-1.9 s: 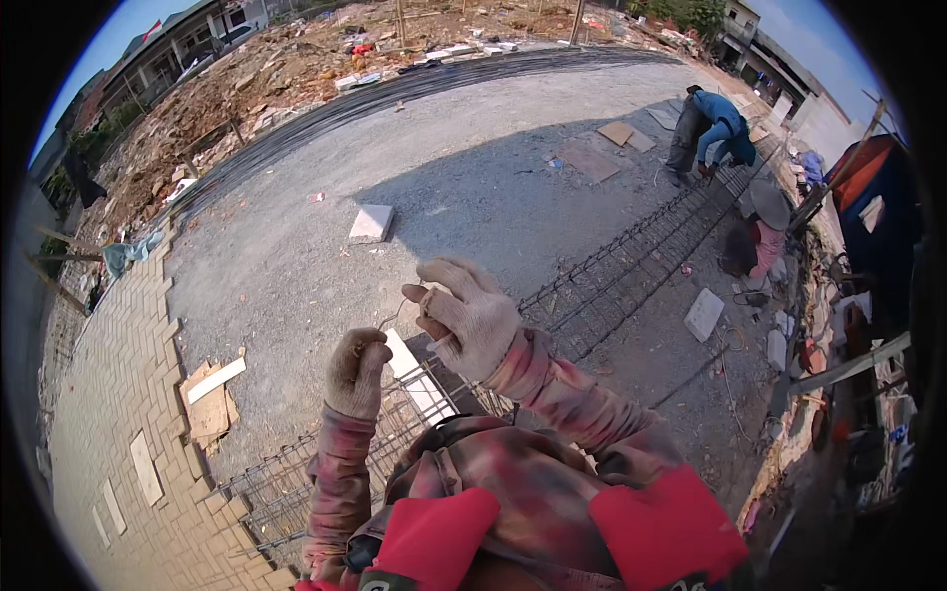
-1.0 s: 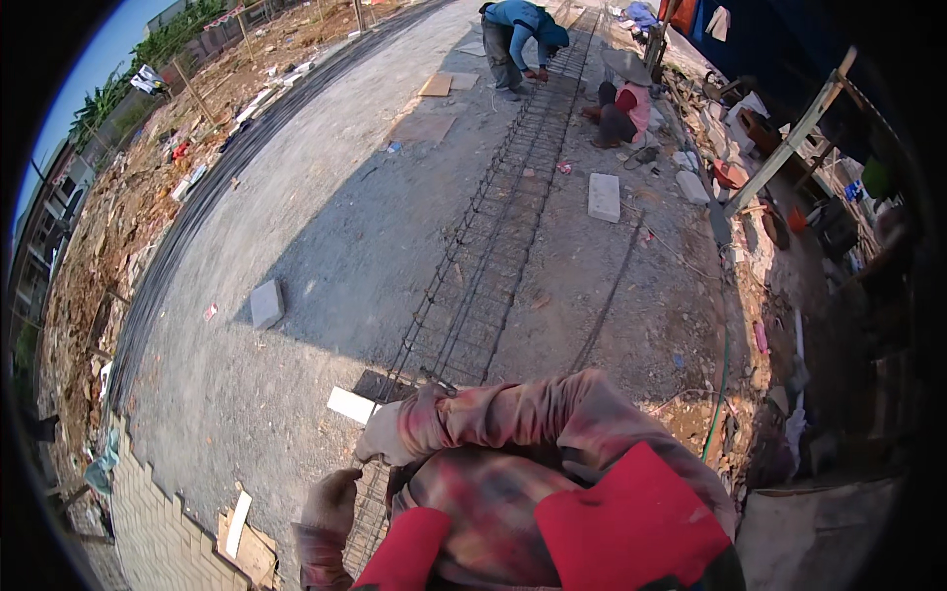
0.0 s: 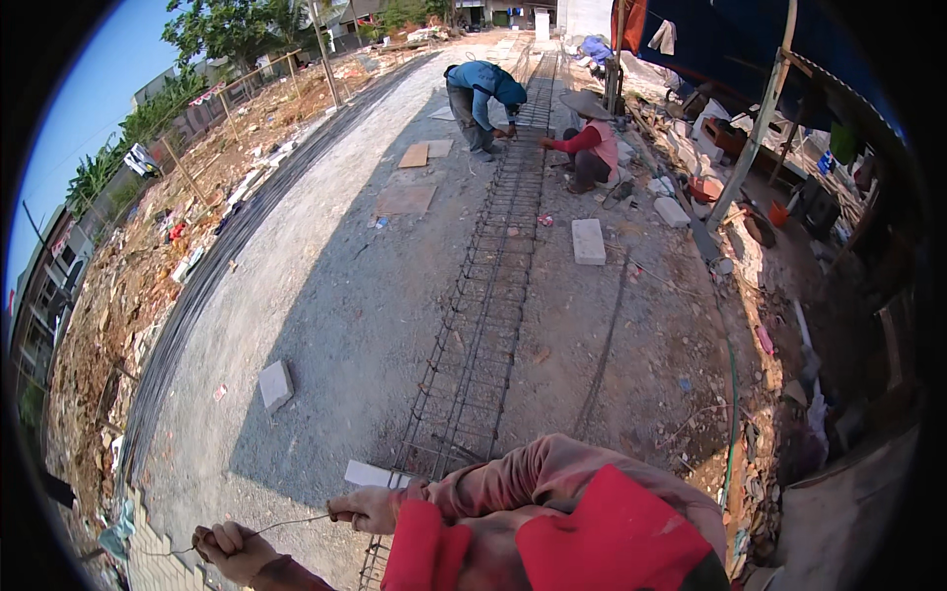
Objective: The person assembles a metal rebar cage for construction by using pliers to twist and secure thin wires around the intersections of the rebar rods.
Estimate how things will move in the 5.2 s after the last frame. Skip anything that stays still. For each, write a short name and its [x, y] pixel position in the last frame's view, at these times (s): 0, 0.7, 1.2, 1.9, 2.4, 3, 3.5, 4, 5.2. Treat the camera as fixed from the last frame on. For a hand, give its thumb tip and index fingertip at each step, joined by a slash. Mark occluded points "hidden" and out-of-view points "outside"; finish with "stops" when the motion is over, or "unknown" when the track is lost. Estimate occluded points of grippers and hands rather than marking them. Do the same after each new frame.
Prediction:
thin tie wire: [281, 523] outside [394, 555] [457, 500] [450, 493] [456, 477] stops
left hand: [194, 536]/[198, 533] outside outside/[384, 585] [469, 506]/[467, 504] [454, 493]/[454, 493] [449, 478]/[455, 477] [445, 477]/[456, 479] [445, 476]/[457, 479] [442, 481]/[445, 477]
right hand: [352, 523]/[337, 517] [384, 520]/[378, 511] [560, 488]/[561, 485] [447, 447]/[448, 448] [434, 482]/[437, 488] [454, 471]/[452, 469] [451, 470]/[441, 470] [447, 469]/[452, 468] [464, 465]/[456, 466]

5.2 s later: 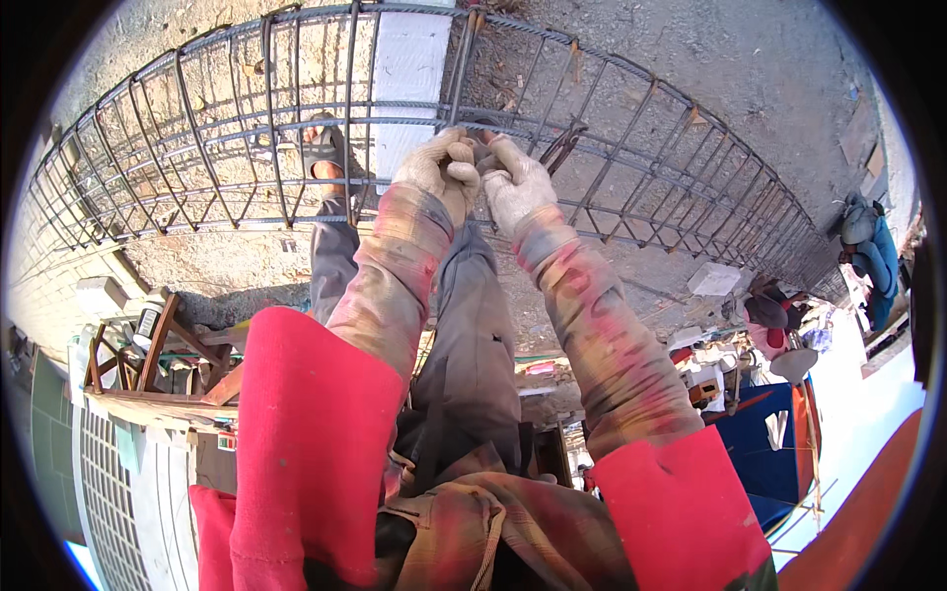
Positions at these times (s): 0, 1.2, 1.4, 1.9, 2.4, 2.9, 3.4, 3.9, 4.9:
thin tie wire: [479, 143] hidden hidden hidden hidden hidden [472, 140] [511, 249] hidden
long-handled steel pliers: [558, 151] [576, 182] [603, 175] [521, 85] [508, 211] [502, 189] [505, 179] [505, 191] [508, 211]
left hand: [456, 125]/[469, 131] [442, 134]/[443, 136] [444, 137]/[445, 139] [445, 138]/[451, 137] [454, 144]/[462, 135] [461, 145]/[468, 138] [467, 157]/[467, 143] [506, 296]/[515, 285] [512, 139]/[525, 166]
right hand: [500, 171]/[497, 142] [567, 210]/[576, 192] [595, 202]/[603, 172] [504, 98]/[507, 67] [511, 248]/[509, 210] [501, 231]/[521, 186] [505, 219]/[520, 183] [486, 207]/[500, 218] [514, 240]/[516, 258]

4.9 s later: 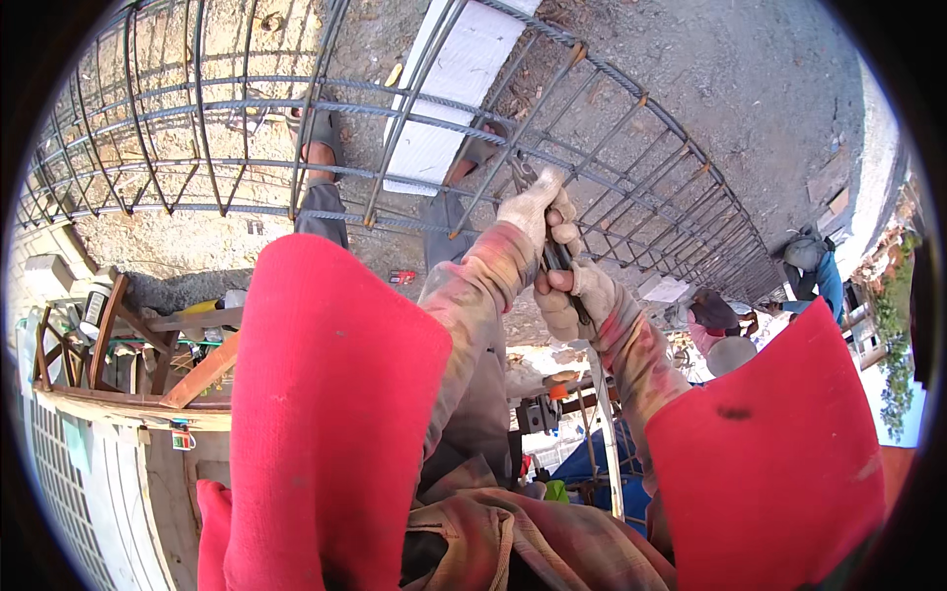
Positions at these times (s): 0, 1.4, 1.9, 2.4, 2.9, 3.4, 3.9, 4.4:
thin tie wire: hidden hidden hidden [590, 338] [555, 439] [430, 556] outside outside
long-handled steel pliers: [553, 244] [575, 243] [576, 245] [570, 232] [524, 288] outside outside outside
left hand: [557, 169]/[566, 198] [550, 147]/[565, 182] [566, 149]/[572, 181] [573, 166]/[571, 190] [581, 226]/[565, 214] unknown
right hand: [554, 271]/[550, 286] [576, 260]/[590, 238] [565, 266]/[568, 250] [556, 278]/[556, 275] [514, 369]/[510, 341] [459, 569]/[451, 550] outside outside

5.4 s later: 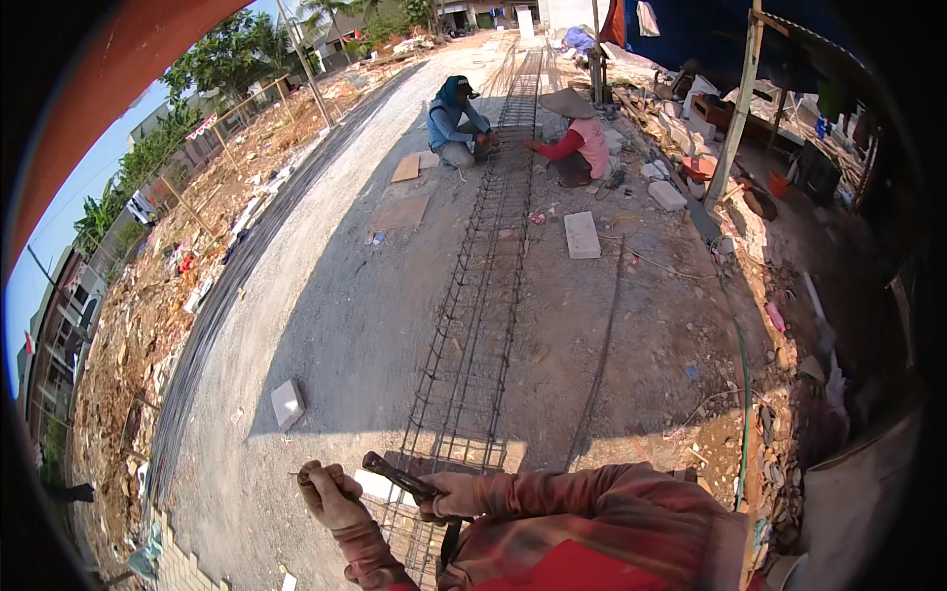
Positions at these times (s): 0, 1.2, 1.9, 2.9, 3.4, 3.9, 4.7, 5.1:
thin tie wire: [363, 493] [331, 560] outside outside outside [464, 556] hidden hidden
long-handled steel pliers: [404, 480] [350, 586] outside [346, 517] [438, 469] [441, 507] [427, 516] [427, 516]
left hand: [311, 469]/[316, 463] [279, 534]/[283, 528] [257, 563]/[259, 554] outside outside [455, 565]/[455, 563] [445, 523]/[447, 523] [447, 517]/[450, 517]
right hand: [425, 511]/[421, 507] [397, 578]/[392, 567] [413, 587]/[397, 573] [388, 518]/[382, 513] [472, 473]/[474, 473] [474, 498]/[467, 494] [429, 518]/[426, 522] [424, 512]/[425, 513]

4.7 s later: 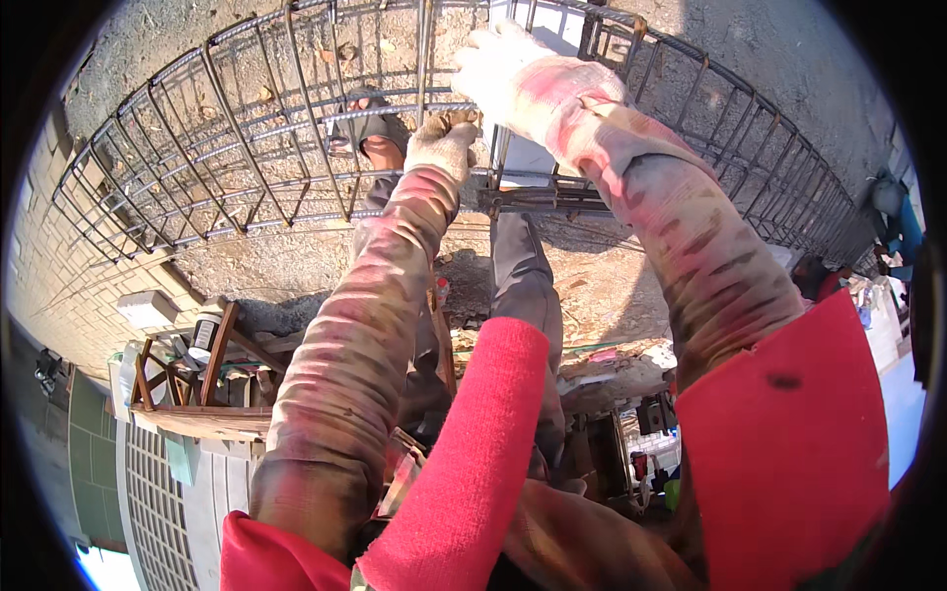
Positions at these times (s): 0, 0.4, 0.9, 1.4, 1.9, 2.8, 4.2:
thin tie wire: hidden hidden [503, 112] [515, 121] [516, 109] [516, 100] [525, 233]
left hand: [467, 122]/[466, 121] [484, 118]/[483, 123] [502, 128]/[496, 129] [514, 122]/[502, 136] [512, 113]/[497, 125] [518, 114]/[503, 123] [513, 101]/[528, 109]
right hand: [479, 95]/[460, 79] [494, 76]/[485, 68] [523, 109]/[521, 104] [527, 148]/[525, 130] [524, 111]/[527, 82] [520, 72]/[520, 90] [541, 186]/[542, 166]

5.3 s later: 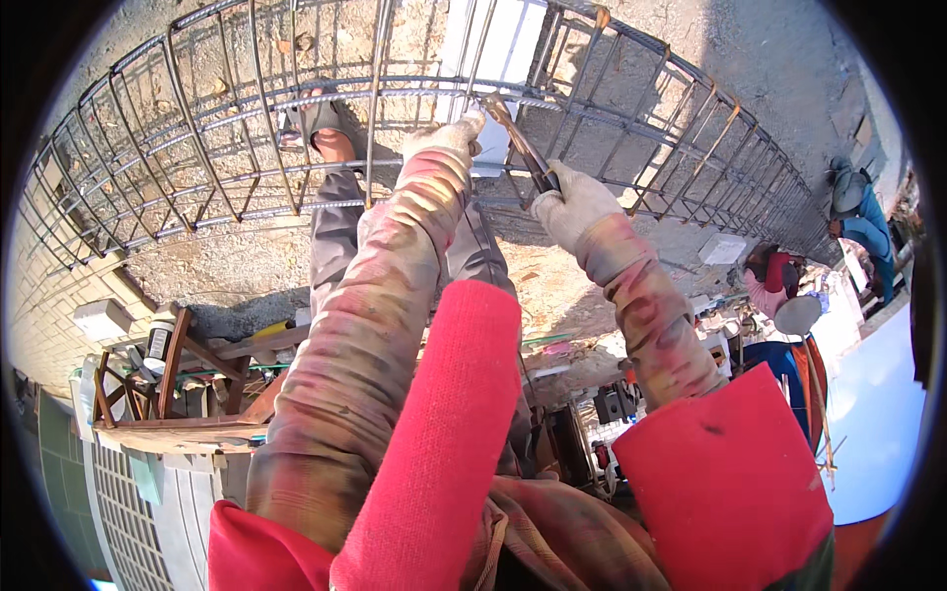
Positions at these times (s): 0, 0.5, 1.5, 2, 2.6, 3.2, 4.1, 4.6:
thin tie wire: [479, 236] [506, 253] [587, 283] [570, 319] [639, 287] [606, 314] [558, 350] [455, 210]
long-handled steel pliers: [528, 155] [504, 135] [516, 165] [497, 155] [510, 139] [493, 143] [508, 231] [500, 250]
left hand: [478, 114]/[472, 134] [495, 114]/[478, 130] [541, 101]/[560, 119] [512, 109]/[541, 132] [519, 97]/[550, 117] [523, 82]/[551, 109] [503, 162]/[503, 173] [411, 200]/[414, 190]
right hand: [545, 196]/[548, 176] [564, 186]/[575, 150] [556, 180]/[567, 218] [529, 236]/[522, 229] [574, 224]/[569, 226] [575, 232]/[570, 239] [528, 252]/[508, 236] [516, 263]/[487, 239]

